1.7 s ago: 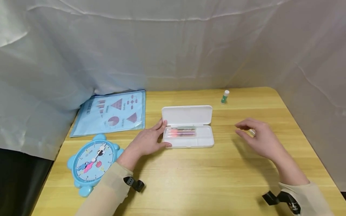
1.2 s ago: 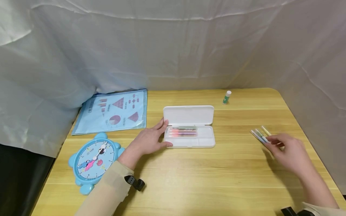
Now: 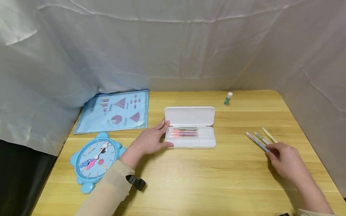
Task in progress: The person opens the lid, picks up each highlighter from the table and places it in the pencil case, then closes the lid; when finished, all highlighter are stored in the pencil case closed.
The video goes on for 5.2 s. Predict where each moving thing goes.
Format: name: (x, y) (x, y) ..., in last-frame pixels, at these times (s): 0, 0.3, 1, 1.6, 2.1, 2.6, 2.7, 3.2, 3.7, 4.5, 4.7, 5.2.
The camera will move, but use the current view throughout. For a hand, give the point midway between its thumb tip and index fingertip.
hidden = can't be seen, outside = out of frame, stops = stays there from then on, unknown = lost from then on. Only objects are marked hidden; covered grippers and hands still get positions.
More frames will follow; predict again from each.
blue highlighter pen: (258, 143) (255, 138) (231, 124) (201, 129) (185, 141) (184, 145) stops
right hand: (267, 150) (263, 144) (240, 132) (209, 132) (192, 141) (190, 144) (190, 144) (209, 137) (248, 135) (275, 151) stops

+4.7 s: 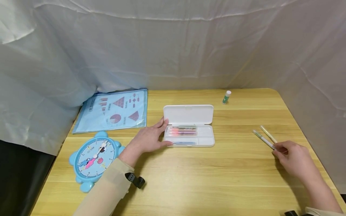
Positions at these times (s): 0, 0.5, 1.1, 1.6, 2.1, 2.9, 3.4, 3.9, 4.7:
green and white highlighter pen: (266, 142) (264, 143) (234, 132) (196, 133) (184, 139) stops
right hand: (274, 150) (272, 151) (242, 138) (208, 137) (191, 139) (202, 136) (238, 129) (273, 134) (272, 138)

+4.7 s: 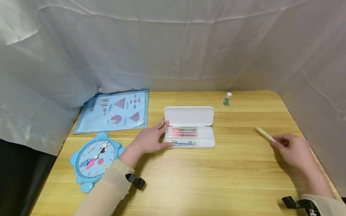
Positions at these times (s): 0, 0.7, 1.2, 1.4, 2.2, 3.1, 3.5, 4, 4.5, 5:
yellow highlighter pen: (268, 137) (234, 128) (214, 128) (202, 128) (182, 139) stops
right hand: (273, 140) (241, 132) (218, 130) (208, 130) (187, 139) (190, 136) (203, 118) (216, 104) (214, 108) (213, 109)

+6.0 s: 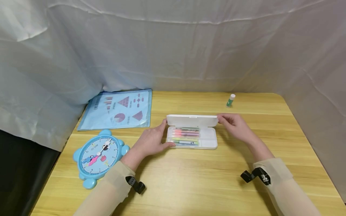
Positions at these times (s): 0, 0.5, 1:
left hand: (173, 131) (172, 131) (171, 124)
right hand: (218, 118) (215, 124) (215, 125)

